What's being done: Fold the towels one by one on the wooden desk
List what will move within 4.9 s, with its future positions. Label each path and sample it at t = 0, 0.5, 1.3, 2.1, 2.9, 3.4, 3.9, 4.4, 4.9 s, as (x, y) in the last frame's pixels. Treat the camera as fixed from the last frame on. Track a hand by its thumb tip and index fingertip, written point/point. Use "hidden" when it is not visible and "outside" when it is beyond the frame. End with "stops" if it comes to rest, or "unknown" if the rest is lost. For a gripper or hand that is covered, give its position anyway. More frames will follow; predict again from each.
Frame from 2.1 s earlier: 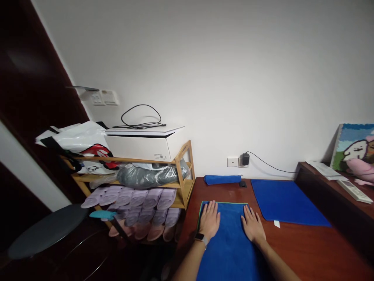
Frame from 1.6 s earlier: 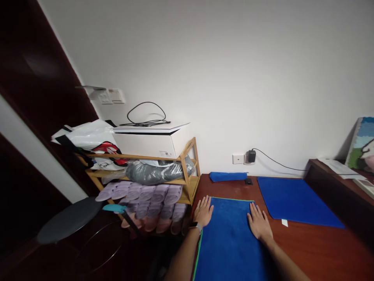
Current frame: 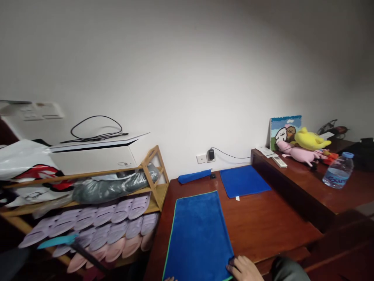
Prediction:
blue towel with green trim: (198, 232) (207, 239) (229, 259) (257, 275) (251, 198) (249, 178) (242, 170) (247, 188) (247, 188)
right hand: (230, 271)/(227, 268) (250, 235)/(243, 228) (265, 218)/(261, 215) unknown

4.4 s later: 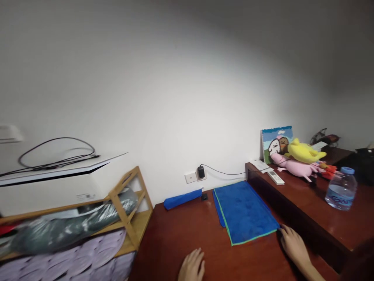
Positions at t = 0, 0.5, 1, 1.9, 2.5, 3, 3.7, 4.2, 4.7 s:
plain blue towel with white tag: (183, 199) (183, 199) (183, 199) outside outside outside outside outside outside
left hand: (199, 261)/(205, 253) (154, 272)/(162, 259) (156, 277)/(162, 263) outside outside outside outside outside outside
right hand: (280, 236)/(274, 231) (198, 226)/(195, 225) (167, 219)/(168, 213) outside outside outside (185, 271)/(195, 270) (290, 226)/(298, 231) (304, 236)/(301, 226)

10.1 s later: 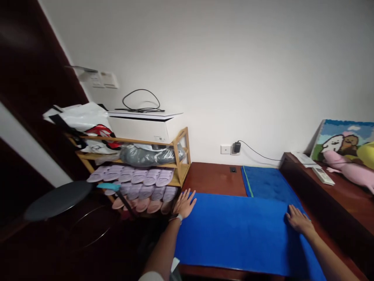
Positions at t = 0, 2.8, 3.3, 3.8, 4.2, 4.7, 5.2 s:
plain blue towel with white tag: (243, 232) (243, 232) (243, 232) (230, 230) (213, 236) (201, 231) (204, 234)
left hand: (195, 199)/(194, 191) (272, 275)/(274, 262) (323, 269)/(329, 256) (288, 264)/(285, 250) (198, 242)/(194, 249) unknown
right hand: (282, 210)/(280, 204) (290, 206)/(284, 200) (289, 205)/(283, 201) (268, 187)/(266, 188) (207, 181)/(204, 182) (182, 199)/(179, 201) (187, 193)/(186, 194)

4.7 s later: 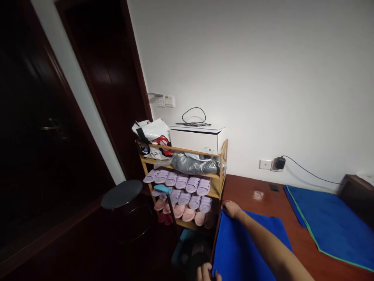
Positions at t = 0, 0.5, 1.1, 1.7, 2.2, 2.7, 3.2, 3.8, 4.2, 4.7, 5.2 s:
plain blue towel with white tag: (248, 250) (257, 255) (316, 257) outside (342, 276) (285, 249) (294, 252) (295, 258) stops
right hand: (225, 209)/(221, 210) (233, 204)/(231, 204) (324, 201)/(313, 199) outside (324, 199)/(317, 198) (275, 249)/(277, 235) (287, 239)/(286, 225) (290, 232)/(290, 222) stops

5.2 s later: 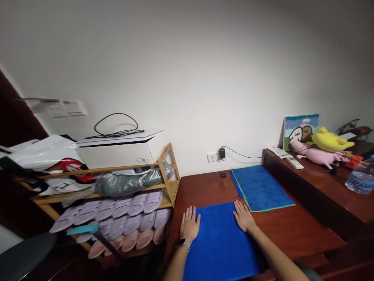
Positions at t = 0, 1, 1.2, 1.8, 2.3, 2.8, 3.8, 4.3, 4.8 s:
left hand: (198, 215)/(195, 207) (195, 217)/(191, 209) (193, 217)/(191, 208) (230, 231)/(224, 218) (198, 237)/(192, 225) (245, 238)/(240, 223) (208, 247)/(206, 231) (207, 253)/(202, 236) (192, 263)/(186, 245)
right hand: (234, 212)/(234, 202) (235, 211)/(236, 202) (236, 218)/(236, 207) (238, 223)/(238, 211) (241, 234)/(242, 220) (243, 238)/(241, 223) (242, 247)/(241, 230) (242, 246)/(243, 229) (239, 224)/(238, 213)

